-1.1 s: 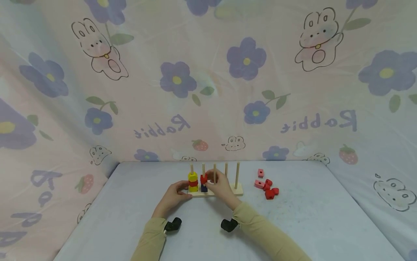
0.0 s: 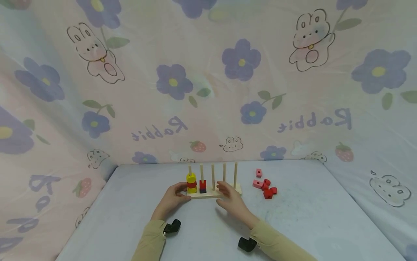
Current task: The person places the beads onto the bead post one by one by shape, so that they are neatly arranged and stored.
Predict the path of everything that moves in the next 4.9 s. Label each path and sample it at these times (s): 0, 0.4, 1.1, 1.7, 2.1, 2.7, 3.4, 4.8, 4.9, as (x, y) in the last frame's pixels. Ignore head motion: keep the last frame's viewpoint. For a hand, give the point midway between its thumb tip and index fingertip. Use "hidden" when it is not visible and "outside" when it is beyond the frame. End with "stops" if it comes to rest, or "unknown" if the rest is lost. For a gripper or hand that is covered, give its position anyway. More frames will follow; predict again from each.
red square bead: (268, 194) (268, 194) (268, 194) (265, 193) (264, 192) (264, 194) (248, 165) (200, 161) (201, 162)
right hand: (218, 192) (241, 197) (272, 193) (266, 191) (265, 191) (266, 195) (249, 167) (200, 163) (201, 164)

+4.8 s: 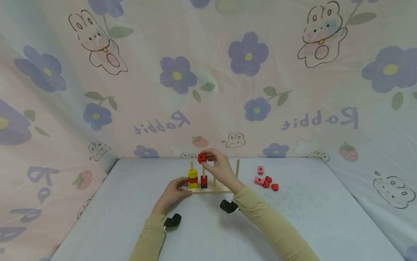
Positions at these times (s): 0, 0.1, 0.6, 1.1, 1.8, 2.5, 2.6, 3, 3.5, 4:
red square bead: (202, 157) (203, 158) (204, 174) stops
red triangular bead: (275, 187) (275, 187) (275, 187) (275, 187) (275, 187) (275, 187) (275, 187) (276, 187) (278, 186) (274, 175)
right hand: (202, 159) (203, 160) (206, 172) (212, 178) (255, 185) (276, 186) (275, 187) (276, 187) (278, 187) (275, 176)

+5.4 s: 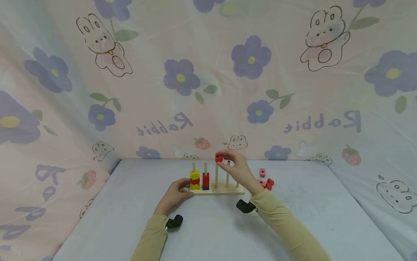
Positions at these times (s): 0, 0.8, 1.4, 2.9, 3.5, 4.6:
red triangular bead: (219, 158) (217, 175) (216, 186) stops
right hand: (218, 160) (218, 174) (219, 184) (272, 183) (270, 188) (273, 194)

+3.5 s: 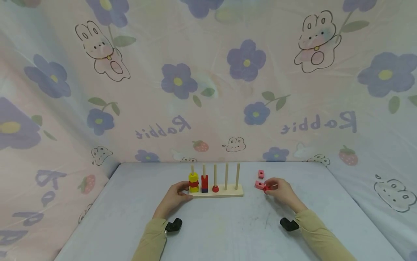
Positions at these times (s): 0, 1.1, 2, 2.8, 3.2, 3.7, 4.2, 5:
red triangular bead: (267, 188) (267, 194) (264, 194) (262, 196) (259, 187) (245, 165) (221, 162) (215, 163)
right hand: (268, 189) (272, 196) (268, 198) (264, 198) (260, 190) (247, 167) (222, 164) (216, 163)

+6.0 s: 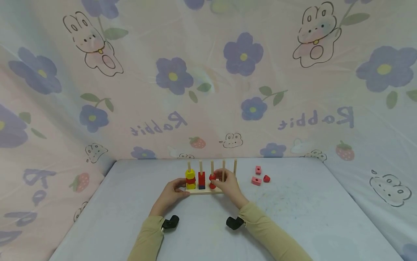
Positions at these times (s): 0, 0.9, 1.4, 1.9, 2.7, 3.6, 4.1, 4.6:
right hand: (214, 178) (216, 183) (225, 183) (247, 177) (280, 173) (268, 178) stops

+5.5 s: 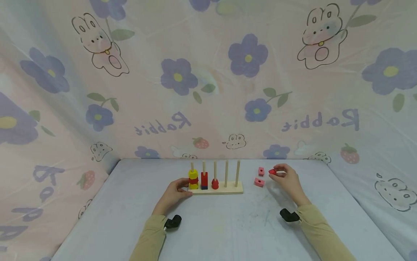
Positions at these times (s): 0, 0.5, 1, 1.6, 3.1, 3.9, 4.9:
red triangular bead: (273, 172) (259, 158) (233, 155) (218, 159) (215, 179) stops
right hand: (275, 172) (260, 159) (234, 156) (218, 160) (217, 180) (248, 187) (267, 184)

